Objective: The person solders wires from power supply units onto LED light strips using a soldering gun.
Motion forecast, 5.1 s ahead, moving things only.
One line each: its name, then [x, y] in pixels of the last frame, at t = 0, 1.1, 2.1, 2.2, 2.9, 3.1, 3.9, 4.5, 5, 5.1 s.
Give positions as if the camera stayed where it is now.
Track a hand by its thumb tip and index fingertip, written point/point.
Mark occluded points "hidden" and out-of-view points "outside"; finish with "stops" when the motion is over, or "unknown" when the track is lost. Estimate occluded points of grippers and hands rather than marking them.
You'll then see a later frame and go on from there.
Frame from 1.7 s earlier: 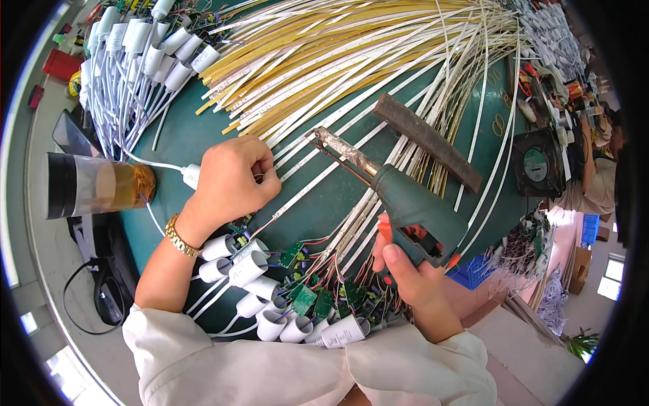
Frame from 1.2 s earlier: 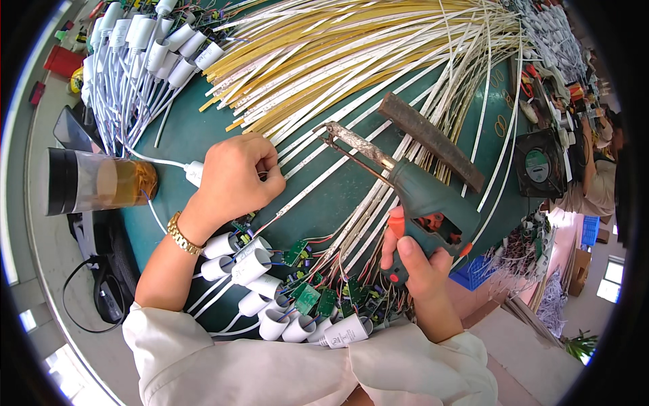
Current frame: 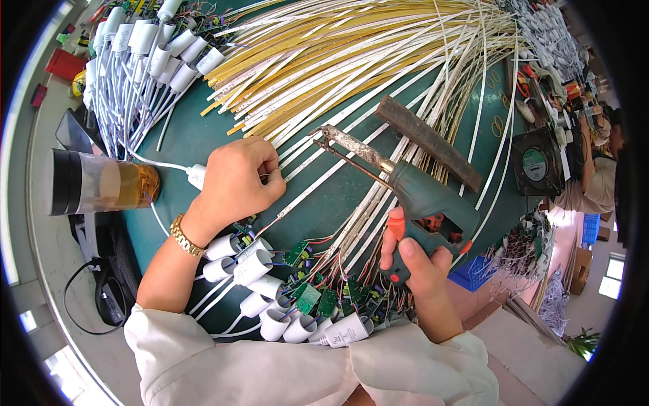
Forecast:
green soldering gun: [421, 195] [448, 207] [467, 218] [466, 219] [463, 217] [461, 224] [457, 222] [451, 233] [428, 226] [421, 217]
power supply unit with white cap and green board: [198, 178] [233, 232] [240, 234] stops
power supply unit with white cap and green board: hidden hidden [208, 55] [205, 47] [231, 202] [249, 208] [216, 186] [231, 180] [244, 176] [242, 177]
power supply unit with white cap and green board: hidden hidden hidden hidden [189, 172] [190, 172] [182, 165] [201, 134] stops
left hand: [269, 173]/[267, 172] [260, 201]/[265, 185] [207, 66]/[217, 52] [206, 63]/[218, 48] [228, 226]/[229, 184] [261, 229]/[257, 198] [209, 202]/[196, 189] [234, 162]/[228, 158] [246, 169]/[246, 166] [239, 169]/[240, 164]
right hand: [399, 243]/[394, 211] [425, 257]/[414, 222] [445, 259]/[441, 226] [443, 262]/[439, 228] [438, 262]/[436, 229] [436, 269]/[434, 234] [432, 268]/[431, 231] [426, 278]/[424, 241] [404, 279]/[398, 236] [397, 277]/[389, 231]

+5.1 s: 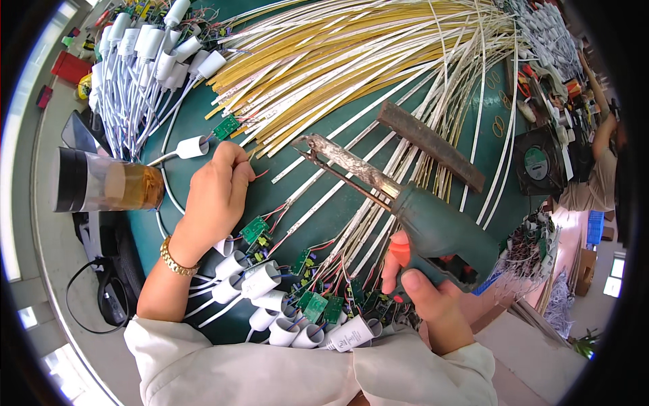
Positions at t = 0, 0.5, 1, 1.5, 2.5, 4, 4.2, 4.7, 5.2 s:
green soldering gun: [426, 216] [403, 204] [408, 201] [409, 200] [401, 203] [397, 205] [399, 230] [366, 232] [357, 234]
power supply unit with white cap and green board: [247, 179] [232, 173] [244, 172] [254, 190] [248, 188] [248, 190] [250, 190] stops
left hand: [244, 170]/[246, 166] [243, 179]/[245, 158] [246, 167]/[252, 154] [256, 179]/[264, 171] [256, 181]/[252, 182] [261, 187]/[257, 183] [260, 185]/[255, 182] [265, 187]/[261, 185] [264, 188]/[260, 185]
right hand: [402, 276]/[394, 231] [377, 267]/[373, 221] [383, 262]/[380, 216] [382, 257]/[381, 213] [369, 264]/[374, 243] [371, 262]/[373, 237] [370, 281]/[371, 255] [358, 280]/[360, 255] [352, 284]/[353, 258]

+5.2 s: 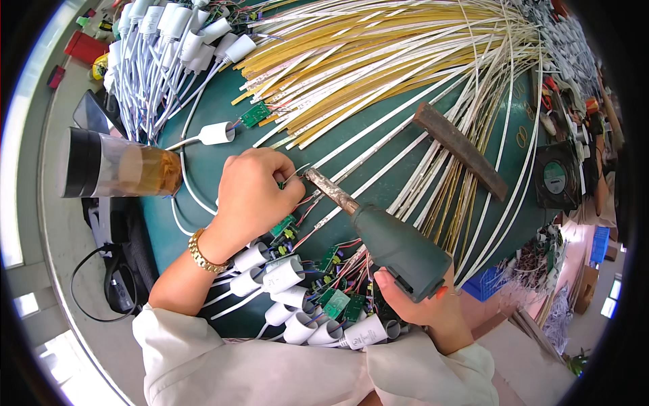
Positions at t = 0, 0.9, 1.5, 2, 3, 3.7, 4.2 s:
green soldering gun: [385, 235] [448, 225] [415, 230] [422, 228] [422, 223] [421, 225] [400, 240]
power supply unit with white cap and green board: [280, 182] [276, 181] [277, 182] [263, 191] [264, 194] [256, 194] [258, 195]
left hand: [290, 181]/[286, 177] [287, 180]/[281, 178] [286, 179]/[282, 179] [300, 173]/[297, 171] [274, 189]/[274, 184] [286, 181]/[284, 178] [291, 182]/[285, 179]
right hand: [377, 285]/[380, 259] [409, 285]/[407, 234] [391, 288]/[392, 246] [396, 282]/[398, 241] [391, 277]/[393, 257] [397, 281]/[396, 241] [380, 292]/[382, 264]

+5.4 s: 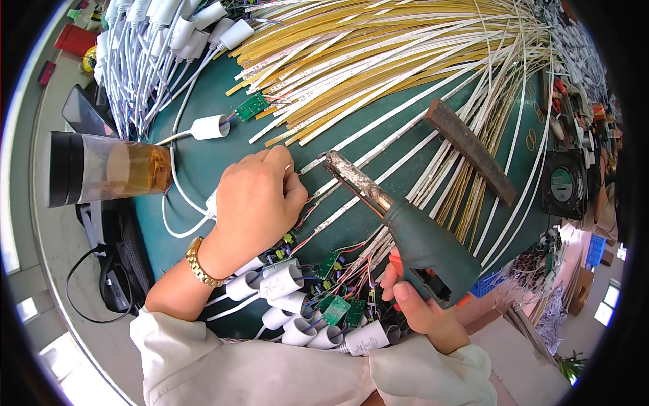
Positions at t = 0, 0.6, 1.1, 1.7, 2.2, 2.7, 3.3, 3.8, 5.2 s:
green soldering gun: [416, 233] [418, 230] [419, 229] [418, 230] [416, 233] [417, 233] [421, 235] [419, 245] [396, 262]
power supply unit with white cap and green board: [253, 193] [253, 193] [254, 193] [253, 192] [265, 187] [268, 190] [270, 197] [263, 201] [264, 196]
left hand: [286, 178]/[283, 176] [287, 178]/[283, 176] [287, 178]/[284, 176] [288, 171]/[284, 170] [288, 183]/[285, 176] [283, 190]/[283, 185] [281, 198]/[281, 191] [277, 200]/[279, 196] [275, 201]/[274, 198]
right hand: [388, 290]/[389, 251] [388, 287]/[390, 266] [390, 285]/[390, 274] [391, 286]/[392, 247] [387, 287]/[390, 249] [385, 286]/[389, 257] [390, 289]/[393, 252] [391, 299]/[393, 270] [381, 315]/[376, 274]

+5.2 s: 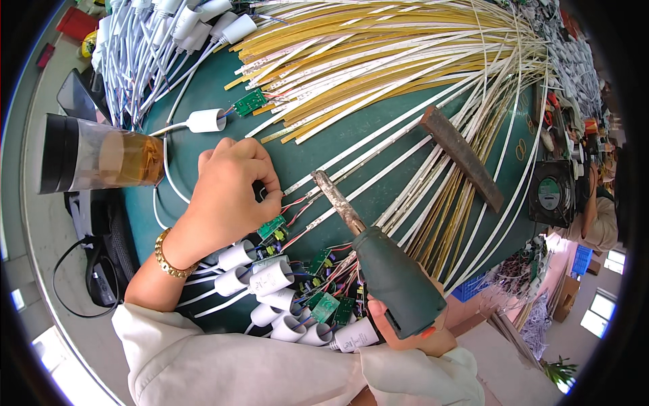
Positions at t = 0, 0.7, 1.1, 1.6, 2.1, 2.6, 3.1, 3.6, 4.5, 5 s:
green soldering gun: [385, 262] [377, 271] [377, 269] [402, 261] [399, 265] [383, 268] [392, 275] [420, 260] [416, 258] [390, 255]
right hand: [369, 314]/[366, 273] [363, 309]/[363, 297] [363, 305]/[360, 291] [368, 307]/[369, 286] [370, 313]/[372, 293] [366, 311]/[369, 295] [367, 321]/[365, 296] [384, 306]/[390, 271] [384, 304]/[387, 274] [372, 302]/[372, 284]

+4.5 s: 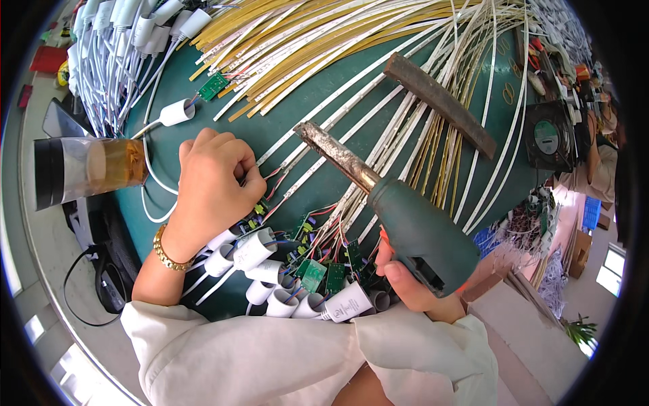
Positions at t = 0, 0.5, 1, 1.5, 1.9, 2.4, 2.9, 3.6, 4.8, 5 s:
green soldering gun: [408, 216] [380, 216] [360, 226] [387, 224] [404, 208] [437, 205] [437, 195] [448, 190] [440, 187] [436, 177]
power supply unit with white cap and green board: [238, 176] [234, 175] [237, 175] [238, 173] [237, 174] [242, 176] [239, 177] [212, 176] [242, 212] [242, 212]
power supply unit with white cap and green board: [195, 101] [195, 101] [195, 101] [195, 101] [195, 101] [195, 101] [195, 101] [195, 101] [217, 112] [223, 111]
white LED strip: [377, 64] [377, 64] [377, 64] [377, 64] [377, 64] [377, 64] [377, 64] [390, 67] [389, 103] [389, 103]
left hand: [244, 170]/[243, 171] [244, 175]/[238, 178] [247, 174]/[242, 176] [247, 173]/[243, 173] [247, 173]/[243, 175] [250, 173]/[246, 177] [249, 172]/[244, 175] [252, 162]/[268, 147] [244, 105]/[239, 108] [245, 101]/[238, 104]
right hand: [379, 270]/[379, 236] [366, 268]/[365, 249] [359, 273]/[348, 248] [366, 272]/[365, 256] [377, 259]/[381, 225] [398, 255]/[401, 207] [404, 244]/[404, 197] [411, 241]/[416, 209] [412, 241]/[415, 206] [407, 233]/[406, 195]

